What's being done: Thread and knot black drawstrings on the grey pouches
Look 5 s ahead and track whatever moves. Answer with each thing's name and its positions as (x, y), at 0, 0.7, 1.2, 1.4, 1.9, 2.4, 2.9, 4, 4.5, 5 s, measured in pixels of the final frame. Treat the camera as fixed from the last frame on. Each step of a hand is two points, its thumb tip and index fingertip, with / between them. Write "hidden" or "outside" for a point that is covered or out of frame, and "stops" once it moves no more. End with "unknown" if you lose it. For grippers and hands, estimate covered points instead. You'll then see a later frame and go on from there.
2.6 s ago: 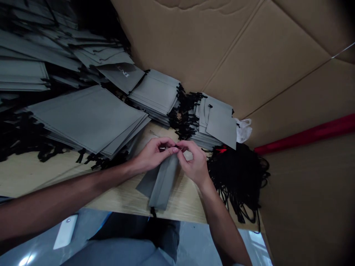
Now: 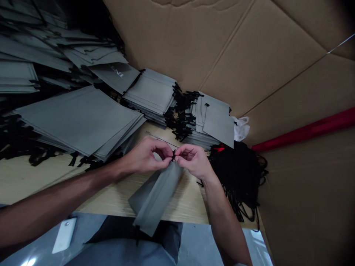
grey pouch with black drawstring: (156, 194) (162, 185) (163, 185) (166, 186) (165, 184) (162, 185) (160, 186) (159, 184) (160, 184) (160, 179)
left hand: (171, 160)/(172, 160) (170, 157)/(171, 156) (169, 157)/(171, 158) (168, 156)/(171, 157) (170, 155)/(174, 153) (171, 156)/(172, 155) (170, 156)/(173, 154) (170, 154)/(172, 152) (170, 154)/(173, 152) (175, 157)/(171, 159)
right hand: (173, 161)/(175, 156) (176, 156)/(175, 154) (177, 155)/(174, 155) (176, 156)/(173, 156) (178, 154)/(176, 153) (177, 155)/(176, 154) (177, 154)/(175, 154) (177, 154)/(177, 151) (177, 154)/(177, 152) (180, 150)/(180, 149)

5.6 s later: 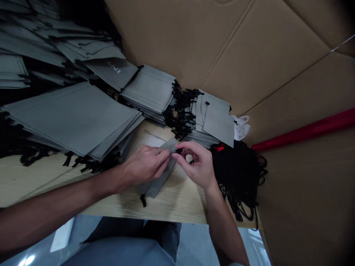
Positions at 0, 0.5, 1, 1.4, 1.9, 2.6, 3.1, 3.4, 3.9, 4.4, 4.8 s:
grey pouch with black drawstring: (157, 177) (155, 180) (153, 187) (153, 186) (152, 186) (153, 185) (152, 185) (153, 186) (152, 186) (151, 183) (157, 147)
left hand: (169, 158)/(165, 162) (168, 160)/(162, 166) (170, 164)/(163, 169) (169, 162)/(160, 168) (170, 162)/(160, 168) (171, 162)/(164, 168) (171, 163)/(165, 168) (170, 161)/(165, 167) (170, 161)/(163, 167) (171, 160)/(165, 167) (167, 167)/(165, 164)
right hand: (174, 156)/(174, 148) (178, 154)/(183, 150) (179, 156)/(173, 146) (178, 156)/(179, 153) (178, 158)/(179, 151) (179, 159)/(180, 157) (181, 158)/(180, 154) (184, 154)/(179, 149) (185, 154)/(181, 150) (184, 155)/(184, 154) (181, 167)/(179, 166)

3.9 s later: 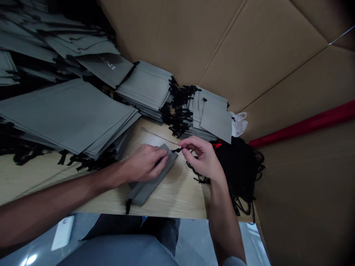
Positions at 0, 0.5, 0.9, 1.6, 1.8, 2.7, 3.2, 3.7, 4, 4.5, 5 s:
grey pouch with black drawstring: (149, 183) (147, 180) (153, 144) (146, 144) (144, 154) (134, 183) (137, 191) (137, 190) (136, 189) (136, 192) (125, 201)
left hand: (167, 158)/(161, 164) (168, 157)/(162, 164) (164, 164)/(162, 161) (167, 158)/(172, 153) (170, 165)/(176, 158) (169, 161)/(171, 164) (168, 164)/(169, 171) (166, 166)/(166, 171) (166, 164)/(166, 167) (164, 176)/(162, 180) (165, 172)/(162, 174)
right hand: (181, 151)/(177, 146) (181, 152)/(180, 151) (178, 163)/(176, 163) (178, 165)/(175, 164) (182, 164)/(179, 163) (176, 161)/(175, 160) (173, 165)/(173, 161) (172, 170)/(173, 161) (171, 168)/(174, 169) (171, 164)/(179, 172) (170, 172)/(177, 162)

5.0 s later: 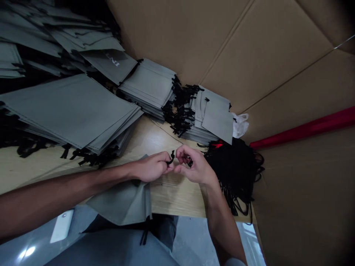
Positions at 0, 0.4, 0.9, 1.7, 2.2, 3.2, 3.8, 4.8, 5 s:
grey pouch with black drawstring: (125, 197) (117, 198) (128, 205) (128, 192) (134, 196) (128, 194) (131, 188) (133, 187) (133, 187)
left hand: (166, 169)/(163, 172) (168, 178)/(161, 174) (168, 169)/(162, 170) (164, 163)/(165, 167) (167, 164)/(163, 169) (165, 165)/(162, 166) (166, 163)/(163, 168) (163, 161)/(164, 168) (163, 161)/(163, 168)
right hand: (170, 170)/(177, 160) (170, 168)/(174, 167) (176, 159)/(184, 170) (171, 166)/(175, 169) (176, 163)/(182, 171) (177, 153)/(183, 163) (179, 150)/(182, 161) (178, 164)/(176, 164) (178, 164)/(176, 163)

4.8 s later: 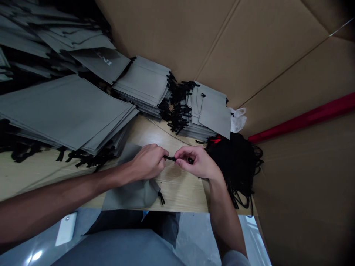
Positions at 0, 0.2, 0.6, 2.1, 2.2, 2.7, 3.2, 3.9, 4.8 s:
grey pouch with black drawstring: (132, 186) (132, 186) (132, 189) (128, 193) (127, 191) (130, 189) (128, 188) (128, 188) (161, 162)
left hand: (161, 159)/(163, 166) (161, 159)/(162, 166) (163, 160)/(161, 168) (169, 150)/(170, 157) (167, 149)/(167, 157) (167, 148)/(167, 158) (169, 152)/(170, 160) (170, 156)/(168, 160) (174, 148)/(176, 148)
right hand: (177, 162)/(174, 161) (176, 161)/(174, 161) (177, 154)/(175, 154) (173, 150)/(168, 148) (174, 150)/(170, 145) (174, 151)/(169, 148) (172, 154)/(170, 155) (170, 154)/(171, 156) (178, 155)/(179, 139)

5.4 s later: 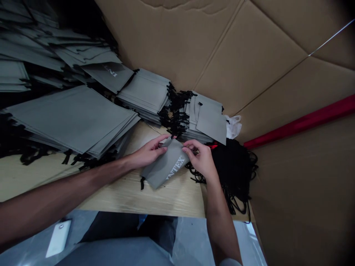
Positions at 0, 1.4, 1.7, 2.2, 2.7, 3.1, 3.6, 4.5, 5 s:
grey pouch with black drawstring: (165, 163) (171, 153) (171, 175) (170, 181) (162, 185) (160, 186) (159, 186) (153, 193) (153, 194)
left hand: (171, 150)/(174, 138) (164, 139)/(167, 135) (169, 140)/(173, 151) (173, 150)/(172, 142) (175, 149)/(171, 146) (176, 152)/(172, 148) (176, 151)/(174, 148) (175, 153)/(172, 151) (174, 152)/(173, 151)
right hand: (184, 148)/(183, 147) (171, 162)/(163, 158) (179, 151)/(179, 154) (174, 152)/(176, 146) (176, 151)/(174, 151) (176, 152)/(175, 151) (177, 151)/(176, 151) (175, 157)/(171, 154) (173, 156)/(173, 155)

